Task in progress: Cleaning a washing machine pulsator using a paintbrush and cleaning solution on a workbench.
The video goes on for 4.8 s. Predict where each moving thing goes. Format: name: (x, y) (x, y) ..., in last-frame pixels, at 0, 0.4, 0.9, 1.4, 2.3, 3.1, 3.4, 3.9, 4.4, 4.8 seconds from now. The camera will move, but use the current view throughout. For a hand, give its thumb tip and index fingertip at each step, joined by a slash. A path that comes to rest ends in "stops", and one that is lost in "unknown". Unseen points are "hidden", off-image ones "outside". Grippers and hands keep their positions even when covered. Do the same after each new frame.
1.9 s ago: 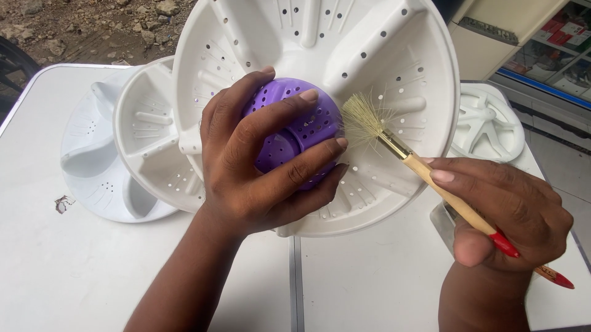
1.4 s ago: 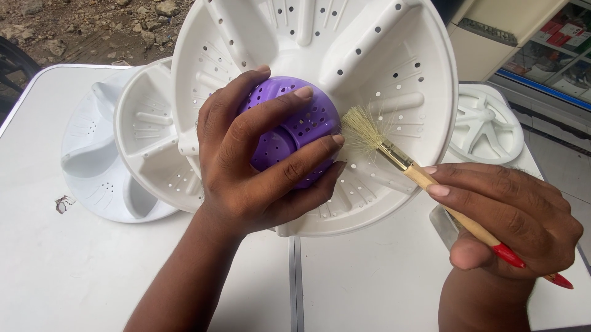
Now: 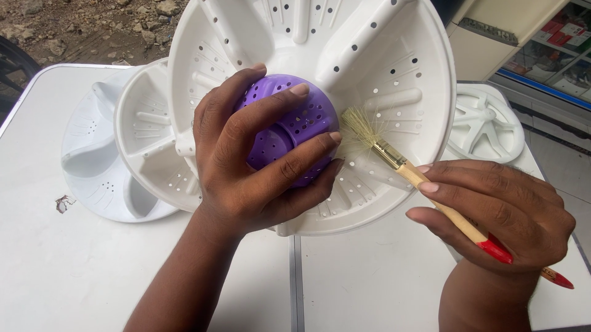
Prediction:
large white pulsator with purple cap: (305, 100) (310, 104) (306, 103) (310, 109) (295, 105) (304, 102) (295, 101) (288, 100) (304, 105) (306, 106)
wooden paintbrush with red tip: (425, 184) (436, 168) (473, 227) (425, 237) (455, 195) (435, 226) (382, 252) (414, 215) (500, 179) (449, 245)
left hand: (335, 151)/(332, 138) (342, 165)/(341, 150) (332, 149)/(331, 138) (333, 152)/(332, 142) (329, 152)/(329, 138) (330, 147)/(327, 136) (315, 136)/(304, 123) (320, 138)/(316, 128) (329, 151)/(328, 139) (327, 149)/(325, 138)
right hand: (404, 207)/(431, 189) (423, 172)/(436, 165) (498, 225)/(468, 214) (417, 236)/(414, 235) (459, 184)/(455, 182) (431, 221)/(419, 213) (363, 252)/(376, 257) (404, 207)/(403, 207) (535, 181)/(508, 179) (435, 240)/(431, 231)

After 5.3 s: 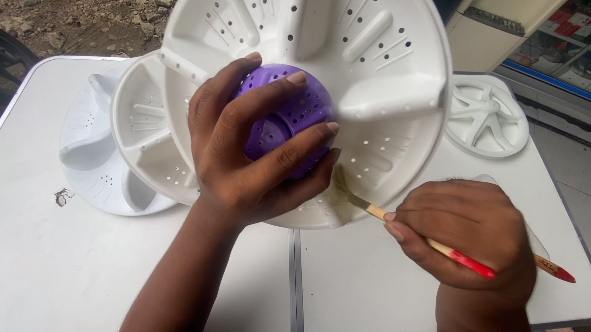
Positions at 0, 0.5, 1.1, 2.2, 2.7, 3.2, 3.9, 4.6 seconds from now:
large white pulsator with purple cap: (301, 94) (306, 101) (309, 101) (303, 98) (287, 97) (296, 96) (308, 102) (296, 97)
wooden paintbrush with red tip: (413, 231) (478, 177) (420, 232) (380, 237) (440, 240) (406, 239) (468, 247) (428, 257)
left hand: (329, 139)/(328, 127) (348, 155)/(344, 151) (338, 155)/(336, 144) (333, 153)/(332, 138) (331, 146)/(329, 140) (335, 148)/(331, 136) (337, 150)/(337, 139) (330, 140)/(327, 126)
right hand: (390, 218)/(399, 227) (492, 166)/(478, 168) (398, 226)/(405, 228) (360, 236)/(381, 243) (421, 231)/(436, 246) (380, 227)/(411, 246) (493, 251)/(461, 238) (404, 252)/(415, 253)

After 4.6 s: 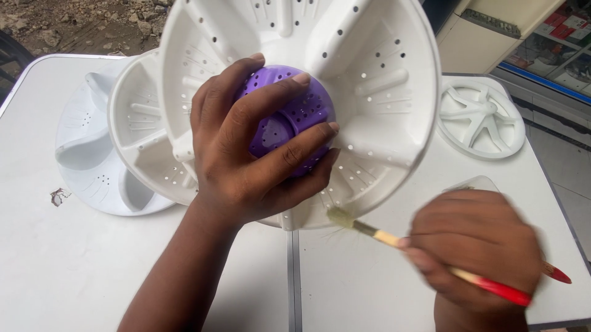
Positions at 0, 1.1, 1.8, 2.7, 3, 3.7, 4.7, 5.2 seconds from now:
large white pulsator with purple cap: (296, 96) (283, 84) (275, 83) (279, 86) (295, 93) (298, 95) (303, 103) (298, 106)
wooden paintbrush with red tip: (428, 256) (336, 239) (411, 251) (396, 263) (464, 188) (382, 241) (476, 225) (472, 202)
left hand: (330, 140)/(327, 126) (312, 119)/(306, 107) (306, 120)/(301, 106) (303, 118)/(299, 107) (327, 137)/(323, 126) (323, 131)/(320, 120) (336, 142)/(333, 131) (349, 160)/(350, 150)
right hand: (404, 251)/(414, 253) (309, 241)/(324, 238) (390, 247)/(398, 250) (371, 264)/(387, 267) (496, 196)/(474, 182) (363, 245)/(388, 251) (489, 209)/(462, 213) (469, 183)/(454, 191)

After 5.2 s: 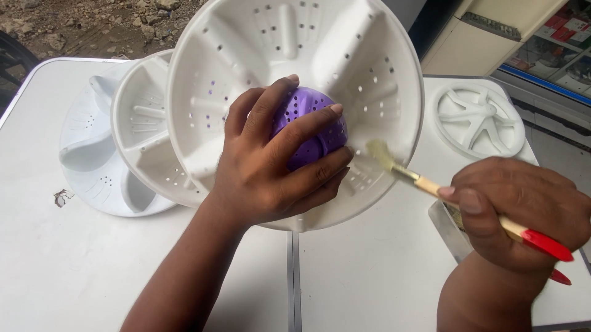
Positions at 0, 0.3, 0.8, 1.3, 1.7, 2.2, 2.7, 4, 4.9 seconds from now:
large white pulsator with purple cap: (295, 109) (311, 113) (303, 111) (308, 113) (308, 113) (308, 111) (311, 113) (306, 107) (295, 93)
wooden paintbrush with red tip: (467, 203) (455, 220) (473, 228) (488, 215) (481, 210) (480, 215) (479, 218) (486, 164) (516, 199)
left hand: (346, 162)/(346, 151) (350, 166)/(349, 157) (344, 159)/(345, 150) (344, 160)/(346, 150) (344, 160)/(345, 151) (343, 159)/(354, 125) (349, 166)/(257, 125) (352, 170)/(351, 155) (343, 194)/(344, 170)
right hand: (463, 184)/(450, 192) (450, 211)/(435, 206) (481, 204)/(461, 213) (553, 211)/(501, 216) (504, 191)/(477, 197) (498, 199)/(474, 202) (499, 199)/(478, 205) (518, 185)/(498, 168) (586, 203)/(535, 208)

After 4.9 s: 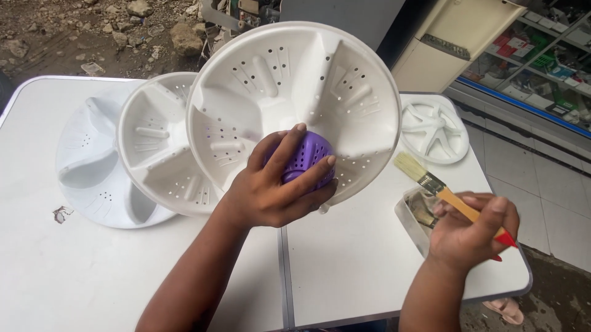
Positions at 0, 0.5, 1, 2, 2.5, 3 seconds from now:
large white pulsator with purple cap: (294, 127) (312, 199) (309, 212) (330, 168) (332, 139) (328, 105)
wooden paintbrush with red tip: (454, 200) (426, 238) (406, 205) (393, 172) (467, 163) (516, 228)
left hand: (331, 202)/(332, 184) (341, 241)/(344, 230) (335, 257)/(337, 253) (370, 234)/(376, 219) (360, 195)/(362, 182) (276, 150)/(255, 127)
right hand: (497, 201)/(468, 206) (433, 248)/(442, 237) (418, 207)/(411, 201) (389, 183)/(387, 166) (517, 170)/(488, 169) (523, 235)/(530, 228)

